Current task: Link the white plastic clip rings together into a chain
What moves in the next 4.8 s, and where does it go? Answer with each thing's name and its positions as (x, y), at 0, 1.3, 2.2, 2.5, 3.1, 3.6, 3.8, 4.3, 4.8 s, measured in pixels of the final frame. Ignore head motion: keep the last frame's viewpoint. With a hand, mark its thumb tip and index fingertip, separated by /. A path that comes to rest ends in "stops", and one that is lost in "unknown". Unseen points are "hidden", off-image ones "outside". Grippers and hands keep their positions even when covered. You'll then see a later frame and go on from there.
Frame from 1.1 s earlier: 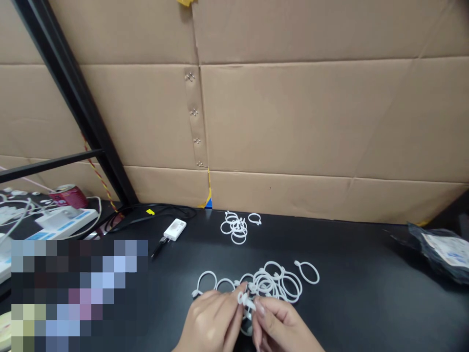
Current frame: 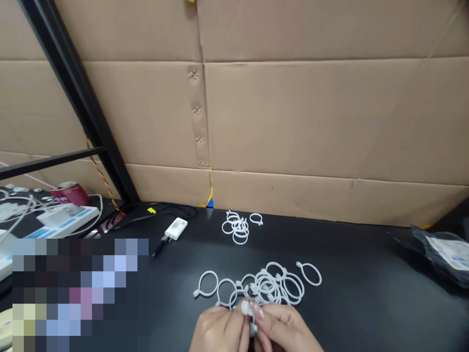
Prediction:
large white clip ring: (249, 314) (257, 294) (254, 309) (253, 316) (265, 325) (258, 332) (259, 331) (261, 329) (262, 327)
left hand: (250, 312)/(254, 322) (248, 305)/(258, 285) (245, 311)/(245, 303) (245, 308)/(241, 310) (247, 312)/(247, 310) (236, 319)/(255, 280) (235, 322)/(253, 284) (234, 324)/(252, 288) (243, 312)/(251, 300)
right hand: (255, 306)/outside (265, 303)/(257, 329) (266, 309)/(258, 311) (271, 334)/(266, 305) (255, 342)/(252, 302) (254, 338)/(251, 328) (254, 339)/(255, 341) unknown

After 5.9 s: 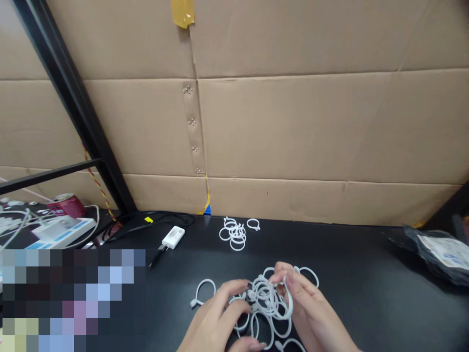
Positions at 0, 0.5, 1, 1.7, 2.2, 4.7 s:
large white clip ring: (283, 298) (293, 310) (299, 313) (257, 334) (251, 319) hidden
left hand: (256, 342)/(249, 316) (249, 329)/(249, 315) (250, 328)/(250, 317) (258, 341)/(257, 313) (256, 339)/(248, 298) (195, 243)/(236, 247)
right hand: (287, 276)/(276, 286) (287, 270)/(295, 298) (282, 272)/(297, 305) (264, 337)/(244, 347) (266, 324)/(259, 305) unknown

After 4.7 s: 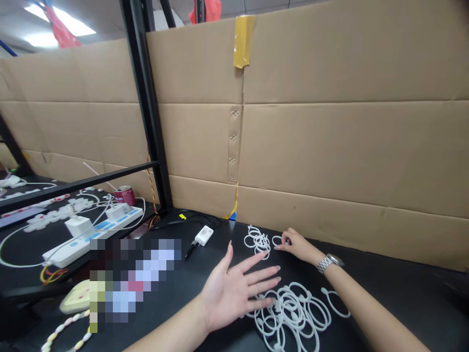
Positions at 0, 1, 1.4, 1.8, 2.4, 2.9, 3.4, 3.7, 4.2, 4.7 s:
large white clip ring: hidden hidden hidden hidden hidden hidden (296, 322) (294, 325) (292, 326) (301, 345)
left hand: (232, 242)/(267, 253) (265, 279)/(271, 260) (269, 286)/(277, 268) (270, 292)/(279, 272) (275, 300)/(285, 279) (285, 304)/(285, 276) (303, 343)/(301, 304) (304, 351)/(300, 307) (296, 339)/(302, 307) outside/(306, 322)

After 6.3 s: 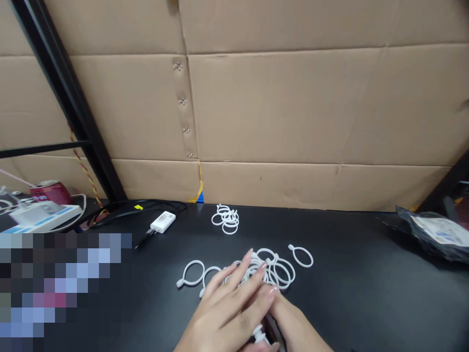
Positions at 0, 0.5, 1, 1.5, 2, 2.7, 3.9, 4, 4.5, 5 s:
large white clip ring: (260, 334) (268, 348) (272, 336) (268, 345) (271, 335) (272, 343) (272, 344) (275, 318) hidden hidden
left hand: (267, 344)/(275, 293) (263, 338)/(286, 306) (259, 342)/(267, 277) outside/(265, 276) outside/(273, 294) (240, 315)/(268, 317) (255, 323)/(264, 306) (254, 319)/(252, 311) (234, 269)/(241, 264) (233, 279)/(245, 270)
right hand: (249, 341)/(236, 297) (252, 348)/outside (256, 342)/(246, 331) outside/(252, 348) (258, 348)/(249, 322) (269, 323)/(262, 322) unknown

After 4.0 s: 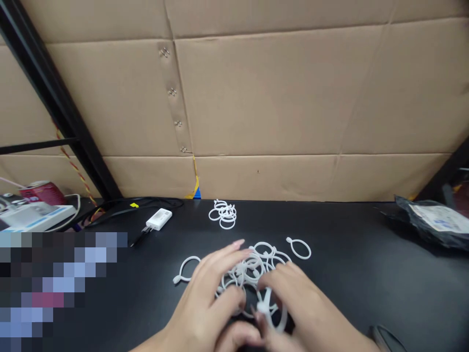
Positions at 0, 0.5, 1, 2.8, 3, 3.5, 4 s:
large white clip ring: (272, 311) hidden hidden (253, 306) (257, 310) (257, 317) (258, 326)
bunch of small white clip rings: (223, 214) (223, 214) (223, 215) (254, 228) stops
left hand: (250, 313)/(248, 305) (230, 264)/(237, 259) (229, 274)/(241, 265) (233, 319)/(235, 305) (238, 309)/(237, 308) (242, 300)/(241, 312) (253, 322)/(240, 329)
right hand: (265, 304)/(256, 288) (269, 250)/(262, 226) (227, 220)/(226, 212) (286, 345)/(272, 289) (254, 335)/(247, 270) (250, 331)/(239, 286) (253, 330)/(247, 307)

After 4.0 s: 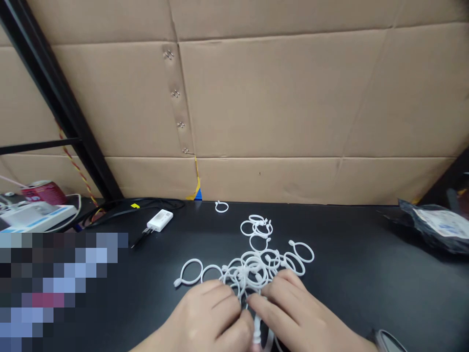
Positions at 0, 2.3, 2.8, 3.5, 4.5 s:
left hand: (256, 329)/(242, 336) (253, 335)/(236, 342) (256, 327)/(242, 319) (242, 295)/(243, 303) (244, 288)/(249, 294)
right hand: (256, 337)/(249, 312) (263, 329)/(253, 290) (274, 240)/(272, 234) (285, 210)/(286, 222) (270, 318)/(258, 314)

